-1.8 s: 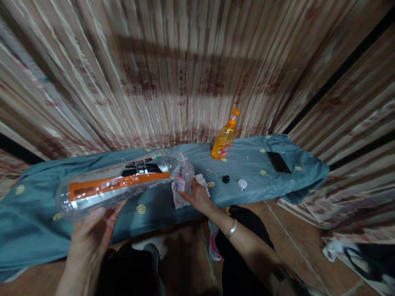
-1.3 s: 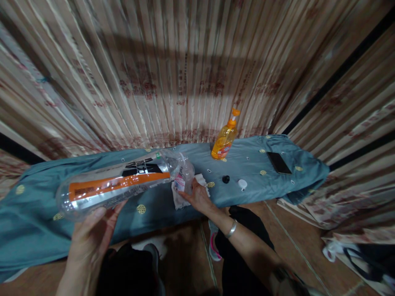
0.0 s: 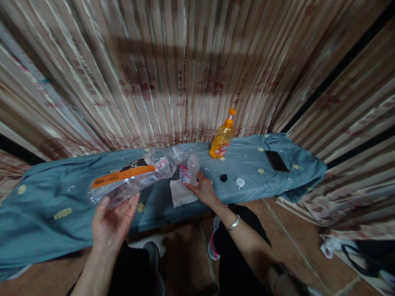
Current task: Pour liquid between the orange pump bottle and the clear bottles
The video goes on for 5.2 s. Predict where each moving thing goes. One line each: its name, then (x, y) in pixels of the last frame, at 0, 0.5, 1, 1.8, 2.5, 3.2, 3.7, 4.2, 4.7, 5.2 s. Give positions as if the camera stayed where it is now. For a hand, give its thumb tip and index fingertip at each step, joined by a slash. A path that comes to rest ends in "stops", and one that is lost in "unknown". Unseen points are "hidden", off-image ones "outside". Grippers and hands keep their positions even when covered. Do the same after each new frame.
large clear bottle with orange and silver label: (132, 178) (123, 178) (127, 177) (125, 179) (127, 179) (123, 180) (119, 181) stops
small clear bottle with pink label: (189, 169) (201, 158) (186, 174) stops
left hand: (117, 194)/(117, 186) (106, 199)/(108, 182) (108, 199)/(106, 188) (111, 196)/(107, 188) (110, 198)/(112, 183) (111, 201)/(102, 185) (110, 202)/(92, 183) (102, 200)/(92, 192) (105, 198)/(92, 188) (106, 198)/(89, 186)
right hand: (185, 183)/(191, 174) (193, 172)/(200, 167) (183, 189)/(188, 175) (184, 189)/(188, 174) (186, 188)/(191, 175) (184, 188)/(187, 176) (183, 188)/(186, 175) stops

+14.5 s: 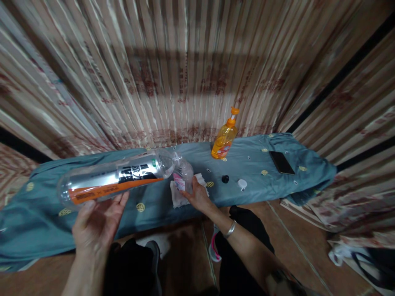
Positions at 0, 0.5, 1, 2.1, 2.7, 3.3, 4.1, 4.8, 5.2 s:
left hand: (101, 194)/(97, 188) (99, 194)/(98, 186) (108, 195)/(100, 188) (111, 194)/(103, 188) (111, 193)/(104, 189) (112, 193)/(104, 191) (112, 194)/(106, 189) stops

